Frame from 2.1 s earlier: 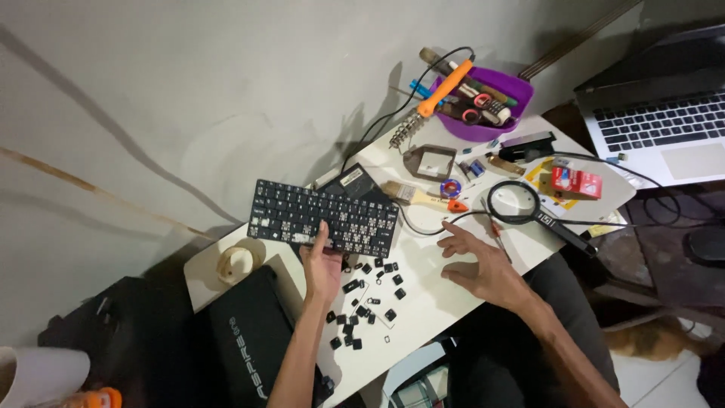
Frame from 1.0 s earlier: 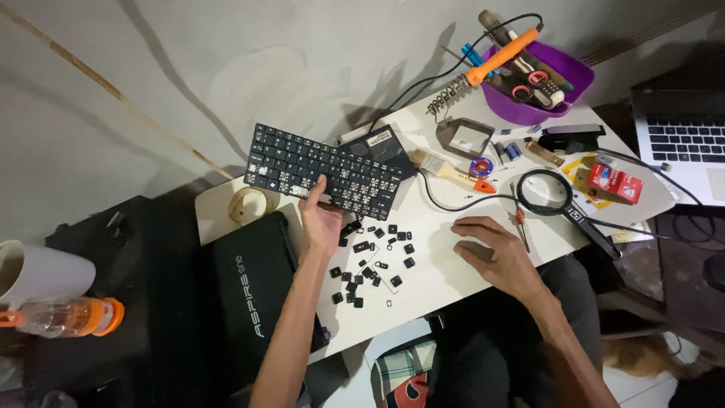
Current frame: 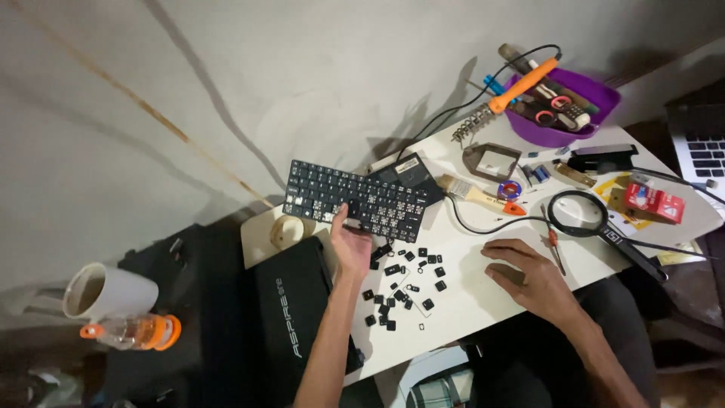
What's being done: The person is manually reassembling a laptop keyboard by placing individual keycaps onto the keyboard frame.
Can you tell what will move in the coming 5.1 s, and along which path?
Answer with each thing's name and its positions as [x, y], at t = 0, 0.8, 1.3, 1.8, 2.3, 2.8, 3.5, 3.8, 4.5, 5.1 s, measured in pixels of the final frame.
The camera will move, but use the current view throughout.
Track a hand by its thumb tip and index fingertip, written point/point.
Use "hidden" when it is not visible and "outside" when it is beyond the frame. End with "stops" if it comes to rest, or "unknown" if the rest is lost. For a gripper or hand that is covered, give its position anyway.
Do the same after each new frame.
black laptop keyboard: [355, 202] [364, 206] [365, 206] [369, 207] [372, 207] [397, 207] [429, 218] [425, 220] [431, 224] [430, 229]
left hand: [346, 207]/[350, 205] [349, 211]/[349, 213] [353, 214]/[355, 211] [357, 210]/[363, 204] [362, 213]/[366, 218] [387, 220]/[386, 235] [416, 242]/[423, 245] [393, 234]/[405, 237] [357, 195]/[381, 196] [361, 203]/[380, 203]
right hand: [488, 271]/[482, 255] [493, 270]/[485, 257] [493, 272]/[487, 257] [492, 270]/[486, 256] [492, 271]/[485, 257] [490, 276]/[489, 243] [479, 275]/[507, 213] [481, 277]/[508, 214] stops

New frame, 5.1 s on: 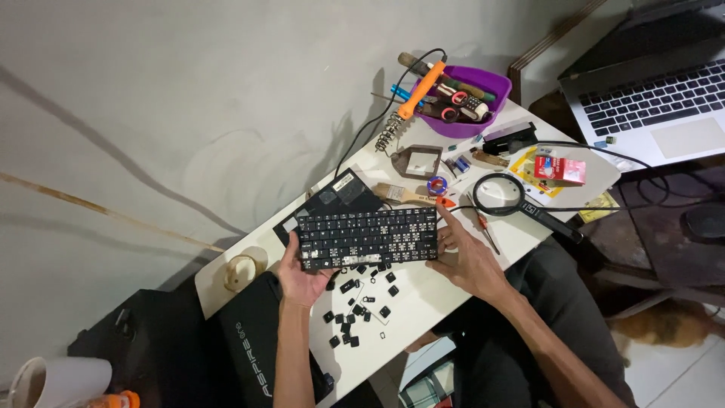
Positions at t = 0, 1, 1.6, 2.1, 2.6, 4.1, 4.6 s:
right hand: [431, 269]/[440, 207] [430, 261]/[425, 226] [430, 263]/[429, 223] [431, 263]/[427, 227] [431, 263]/[430, 226] [433, 264]/[434, 235] [432, 265]/[435, 243]

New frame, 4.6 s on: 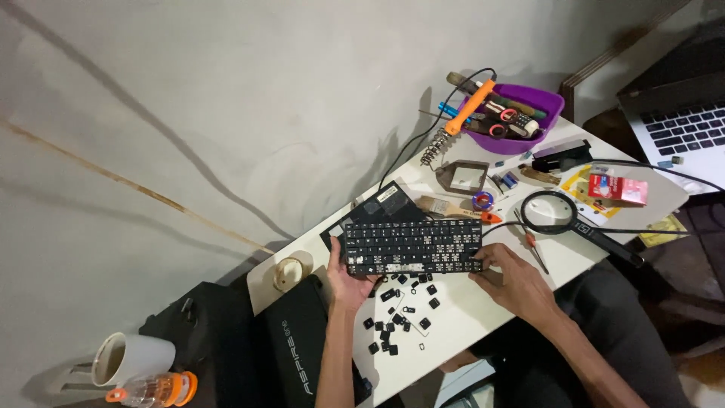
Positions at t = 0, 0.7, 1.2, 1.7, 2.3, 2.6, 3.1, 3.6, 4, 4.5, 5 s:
black laptop keyboard: [412, 247] [412, 247] [412, 246] [394, 231] [390, 226] [390, 226] [389, 223] [386, 221] [390, 221] stops
small black key hinge clip: hidden hidden hidden hidden hidden hidden hidden hidden [391, 303] [441, 280] [440, 278]
left hand: [334, 232]/[362, 237] [338, 233]/[360, 235] [346, 236]/[362, 238] [332, 239]/[344, 240] [329, 235]/[343, 233] stops
right hand: [475, 278]/[478, 257] [475, 278]/[477, 258] [472, 277]/[477, 258] [471, 275]/[476, 259] [468, 272]/[469, 265] [467, 272]/[466, 266] [467, 271]/[466, 267] [396, 305]/[390, 303] [393, 304]/[394, 302] [443, 282]/[438, 283] [453, 266]/[444, 264]

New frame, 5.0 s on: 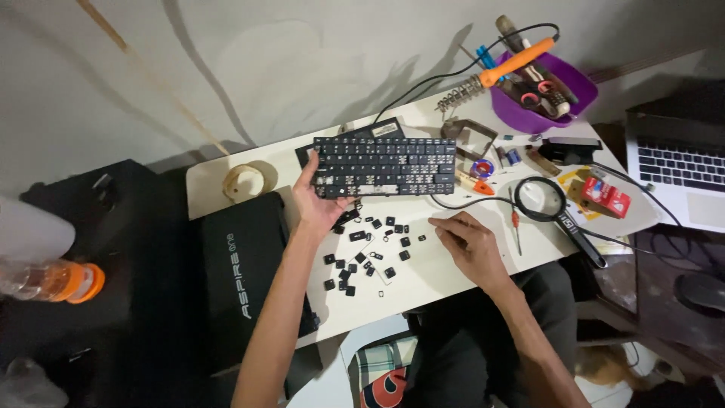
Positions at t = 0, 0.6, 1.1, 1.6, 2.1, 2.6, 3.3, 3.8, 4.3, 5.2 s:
black laptop keyboard: [384, 168] [382, 171] [377, 169] [360, 164] [368, 172] [370, 174] [372, 183] [373, 184] [374, 186] [381, 188]
small black key hinge clip: [421, 238] [421, 238] [422, 245] [423, 246] [423, 247] [425, 247] [425, 249] stops
left hand: [316, 158]/[330, 162] [316, 152]/[333, 156] [311, 156]/[326, 161] [293, 154]/[310, 160] [304, 151]/[321, 159] [307, 155]/[321, 162] [314, 163]/[315, 163] [306, 167]/[301, 158] [304, 174]/[304, 165] [391, 283]/[384, 252]
right hand: [439, 230]/[430, 226] [424, 243]/[423, 233] [425, 246]/[421, 242] [422, 252]/[426, 245] [424, 249]/[423, 245] [425, 252]/[421, 244] [425, 252]/[423, 249] [433, 253]/[425, 246] stops

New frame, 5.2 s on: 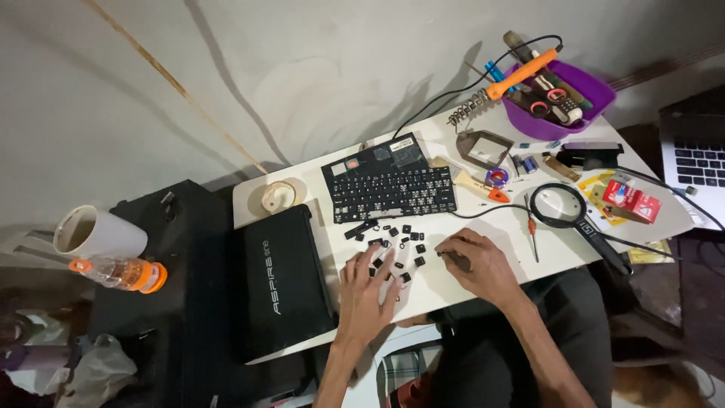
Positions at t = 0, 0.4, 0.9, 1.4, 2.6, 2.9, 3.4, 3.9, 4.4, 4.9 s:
left hand: [399, 279]/[394, 251] [387, 263]/[373, 242] [394, 252]/[376, 229] [380, 249]/[363, 236] [403, 249]/[378, 225] [410, 242]/[382, 220] [393, 267]/[369, 239] [373, 267]/[357, 242] [391, 255]/[389, 242] [391, 250]/[392, 245]

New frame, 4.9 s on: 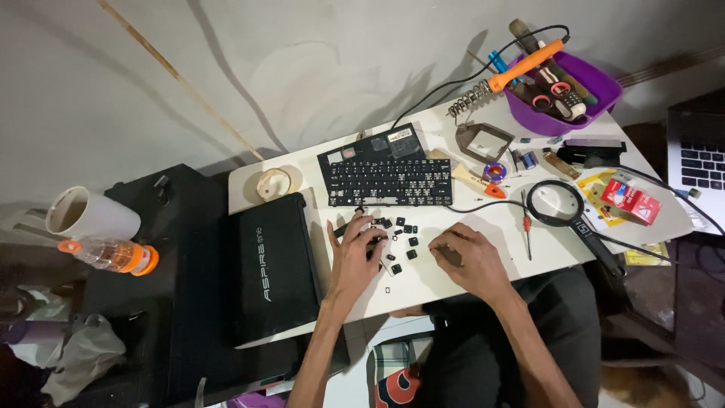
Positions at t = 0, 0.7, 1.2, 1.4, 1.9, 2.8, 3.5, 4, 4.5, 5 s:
small black key hinge clip: [432, 249] [432, 250] [431, 250] [431, 249] [431, 249] [432, 247] [440, 241] [440, 241] [441, 240] [448, 231]
small square key retainer ring: [387, 290] [387, 290] [387, 290] [387, 290] [387, 290] [387, 290] [389, 288] [407, 291] [420, 252] [436, 247]
left hand: [383, 242]/[385, 237] [383, 243]/[383, 241] [400, 236]/[398, 232] [401, 235]/[398, 233] [400, 239]/[399, 236] [392, 297]/[387, 282] [389, 295]/[388, 288] [409, 297]/[405, 295] [418, 260]/[419, 251] [433, 253]/[437, 245]
right hand: [435, 253]/[433, 248] [434, 253]/[431, 248] [432, 252]/[433, 248] [433, 252]/[433, 248] [434, 252]/[432, 247] [435, 249]/[436, 250] [443, 244]/[441, 238] [441, 245]/[439, 239] [443, 243]/[437, 235] [453, 237]/[446, 227]

